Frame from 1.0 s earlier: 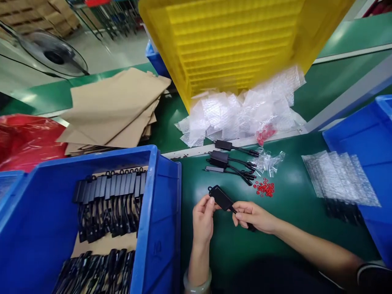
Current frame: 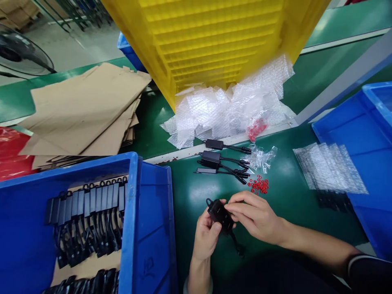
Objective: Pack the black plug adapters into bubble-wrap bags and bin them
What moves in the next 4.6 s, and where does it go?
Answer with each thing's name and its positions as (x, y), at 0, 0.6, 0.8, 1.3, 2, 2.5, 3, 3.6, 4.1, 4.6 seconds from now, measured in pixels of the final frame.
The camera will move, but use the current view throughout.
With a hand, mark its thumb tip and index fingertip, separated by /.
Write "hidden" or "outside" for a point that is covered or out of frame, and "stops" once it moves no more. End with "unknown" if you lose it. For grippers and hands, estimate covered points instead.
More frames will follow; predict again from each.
black plug adapter: (220, 215) (223, 218) (223, 218) (217, 217) (221, 221) (212, 218) (220, 210) (243, 186) (238, 187) (234, 188)
bubble-wrap bag: hidden hidden hidden hidden hidden hidden hidden (185, 133) (176, 139) (192, 190)
left hand: (217, 223)/(223, 202) (221, 228)/(226, 208) (223, 227)/(226, 207) (218, 225)/(220, 204) (219, 230)/(220, 208) (209, 223)/(211, 206) (217, 217)/(217, 200) (187, 146)/(188, 139) (169, 143)/(172, 140) (203, 211)/(208, 210)
right hand: (238, 210)/(224, 209) (233, 211)/(221, 209) (232, 212)/(221, 211) (234, 226)/(225, 229) (254, 202)/(251, 208) (278, 154)/(274, 149) (246, 216)/(242, 225) (268, 204)/(253, 211) unknown

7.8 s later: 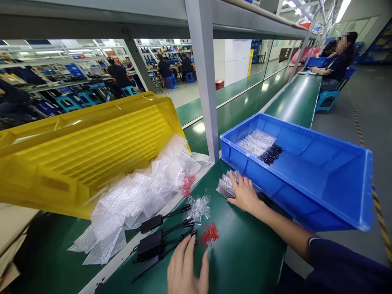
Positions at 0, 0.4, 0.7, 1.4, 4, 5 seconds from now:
stack of bubble-wrapped adapters: (238, 188) (245, 202) (245, 203) (241, 200) (305, 190) hidden
right hand: (230, 199)/(232, 173) (244, 224)/(236, 206) (250, 231)/(247, 225) (235, 212)/(246, 185) (278, 185)/(273, 171) unknown

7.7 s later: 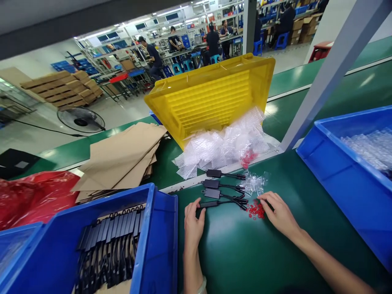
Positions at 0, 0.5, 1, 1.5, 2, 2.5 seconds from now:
black plug adapter: (208, 204) (189, 219) (188, 231) (195, 236) stops
left hand: (204, 208)/(203, 201) (181, 220)/(181, 214) (173, 220)/(182, 216) (183, 223)/(198, 212) (182, 229)/(195, 213) (181, 230)/(194, 214)
right hand: (262, 201)/(257, 201) (225, 217)/(220, 211) (224, 231)/(221, 214) (200, 226)/(193, 229) (202, 228)/(191, 228) (204, 228)/(192, 230)

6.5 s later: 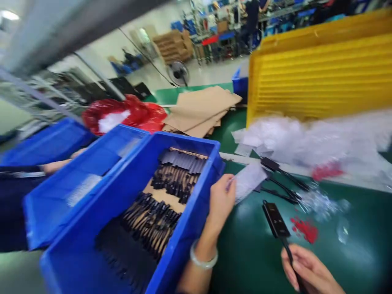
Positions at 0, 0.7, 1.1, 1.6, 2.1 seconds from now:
black plug adapter: (276, 220) (275, 222) (271, 230) (261, 236) (253, 226)
bubble-wrap bag: (248, 180) (232, 204) (229, 206) (231, 212) (242, 207)
left hand: (234, 180)/(237, 179) (250, 211)/(252, 209) (251, 218)/(250, 221) (247, 226)/(246, 231) (248, 237)/(252, 241)
right hand: (295, 264)/(282, 263) (293, 266)/(279, 263) (290, 272)/(278, 272) (287, 274)/(275, 274) (279, 260)/(268, 252)

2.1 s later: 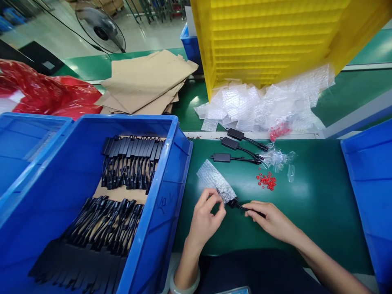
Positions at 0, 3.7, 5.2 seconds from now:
black plug adapter: (225, 193) (359, 192) (359, 192)
black plug adapter: (222, 158) (215, 176) (226, 182)
bubble-wrap bag: (216, 180) (358, 185) (358, 185)
left hand: (221, 203)/(224, 205) (211, 170)/(222, 168) (220, 179)/(224, 172)
right hand: (248, 211)/(240, 208) (277, 154)/(274, 155) (235, 181)/(225, 182)

